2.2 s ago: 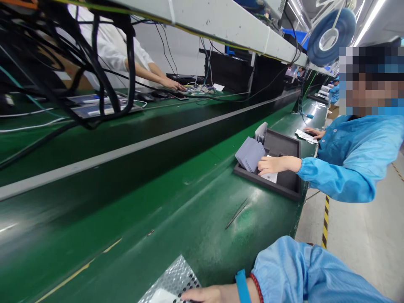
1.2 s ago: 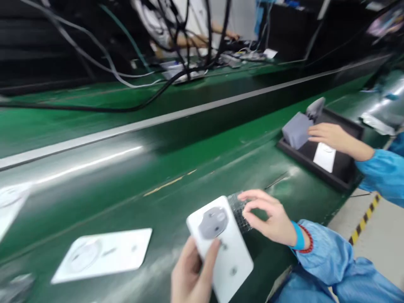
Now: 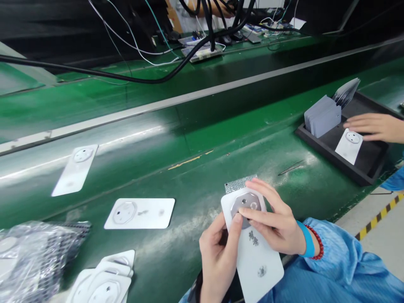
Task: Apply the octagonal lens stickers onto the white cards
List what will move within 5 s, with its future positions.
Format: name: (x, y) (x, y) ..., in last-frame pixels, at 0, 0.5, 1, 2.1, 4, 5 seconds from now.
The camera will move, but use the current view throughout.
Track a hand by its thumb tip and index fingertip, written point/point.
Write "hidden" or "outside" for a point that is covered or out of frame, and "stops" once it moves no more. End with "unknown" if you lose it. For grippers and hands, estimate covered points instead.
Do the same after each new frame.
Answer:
white card with round lens panel: (252, 242) (248, 234) (240, 209) (253, 198) (333, 124) (330, 124)
clear sticker sheet with black dots: (240, 185) (240, 185) (240, 185) (240, 185) (240, 185) (229, 200)
left hand: (241, 215)/(247, 219) (239, 214)/(244, 225) (222, 199)/(230, 195) (236, 192)/(243, 186) (214, 199)/(211, 195) (243, 208)/(247, 213)
right hand: (257, 219)/(240, 214) (246, 221)/(247, 179) (248, 218)/(241, 199) (264, 203)/(259, 195) (331, 108)/(326, 110) (246, 212)/(241, 215)

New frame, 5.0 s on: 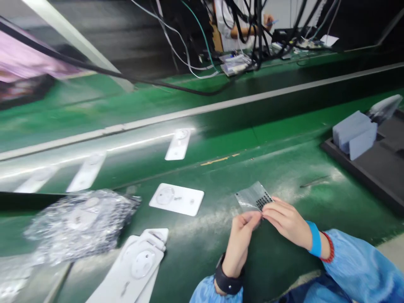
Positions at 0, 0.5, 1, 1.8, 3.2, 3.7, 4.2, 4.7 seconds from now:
white card with round lens panel: (179, 144) (177, 137) (192, 145) (273, 229) (271, 219) (271, 219) (271, 219) (265, 223)
clear sticker sheet with black dots: (254, 199) (255, 208) (258, 209) (258, 209) (261, 192) (266, 198) (264, 197) (273, 193)
left hand: (264, 211)/(266, 217) (204, 146)/(201, 146) (199, 141)/(193, 138) (269, 218)/(264, 207) (243, 210)/(248, 208) (269, 206)/(267, 205) (267, 202)/(262, 200) (265, 219)/(260, 213)
right hand: (267, 216)/(261, 218) (266, 216)/(261, 220) (274, 199)/(270, 201) (279, 216)/(265, 209) (272, 210)/(265, 203) (270, 208)/(266, 210) (274, 207)/(271, 210) (280, 211)/(277, 216)

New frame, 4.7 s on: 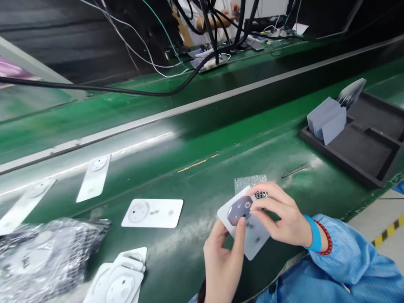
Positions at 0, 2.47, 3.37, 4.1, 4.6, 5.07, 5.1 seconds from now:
white card with round lens panel: (246, 222) (347, 136) hidden hidden hidden hidden hidden
white card with round lens panel: (94, 178) (94, 178) (94, 178) (94, 178) (94, 178) (121, 149) (122, 148)
clear sticker sheet with black dots: (251, 186) (251, 186) (248, 187) (245, 204) (246, 205) (245, 199) (246, 199)
left hand: (244, 219)/(241, 212) (239, 200)/(235, 196) (245, 197)/(239, 204) (250, 202)/(254, 208) (201, 170)/(199, 177) (139, 134)/(132, 132) (139, 134)/(132, 132)
right hand: (257, 208)/(254, 214) (356, 114)/(355, 124) (256, 199)/(250, 199) (255, 207)/(249, 208) (254, 204)/(252, 210) (258, 194)/(257, 198) (258, 194)/(257, 198)

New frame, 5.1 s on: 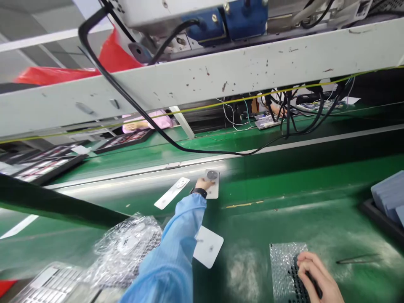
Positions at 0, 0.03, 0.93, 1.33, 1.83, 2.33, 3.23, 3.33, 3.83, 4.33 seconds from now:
white card with round lens panel: (211, 183) (212, 183) (297, 302) outside outside outside outside stops
clear sticker sheet with black dots: (290, 271) (290, 271) (314, 269) (314, 269) (314, 269) (299, 273) (289, 268) (289, 269) (293, 277) (290, 274)
left hand: (217, 171)/(213, 168) (217, 171)/(213, 168) outside/(294, 283) outside/(288, 278) (296, 295)/(292, 284) (248, 274)/(240, 265) (293, 279)/(298, 285) (294, 282)/(300, 288) (297, 285)/outside (292, 275)/outside
right hand: (304, 272)/(302, 277) (304, 272)/(302, 277) (303, 277)/(294, 280) outside/(288, 283) outside/(294, 296) (300, 283)/(292, 255) (300, 296)/(291, 289) (300, 285)/(292, 281) (294, 283)/(297, 294) (294, 286)/(289, 286)

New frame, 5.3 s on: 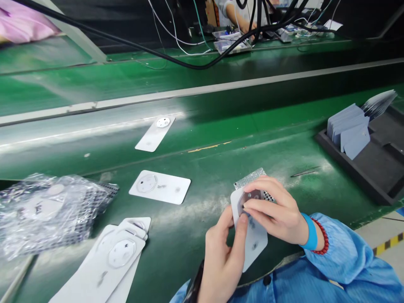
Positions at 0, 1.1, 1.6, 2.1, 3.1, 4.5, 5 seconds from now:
white card with round lens panel: (249, 227) (249, 226) (314, 177) (363, 147) (367, 146) stops
white card with round lens panel: (155, 133) (155, 133) (155, 133) (155, 133) (155, 133) (193, 118) hidden
left hand: (247, 217)/(251, 209) (244, 206)/(247, 208) unknown
right hand: (251, 208)/(244, 211) (262, 210)/(263, 178) (322, 173)/(314, 171) (367, 130)/(369, 139) (260, 204)/(253, 206) unknown

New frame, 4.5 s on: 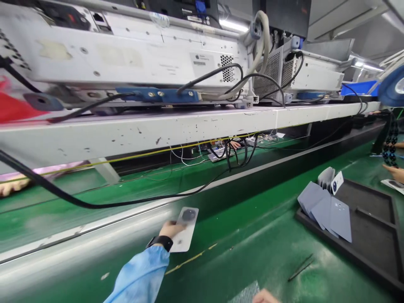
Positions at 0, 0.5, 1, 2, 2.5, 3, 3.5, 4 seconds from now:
white card with round lens panel: (184, 229) outside outside outside outside outside outside hidden
clear sticker sheet with black dots: (246, 295) (246, 295) (246, 295) (246, 295) (246, 295) (246, 295) (246, 295) outside
left hand: (188, 209)/(184, 208) outside outside outside outside outside outside unknown

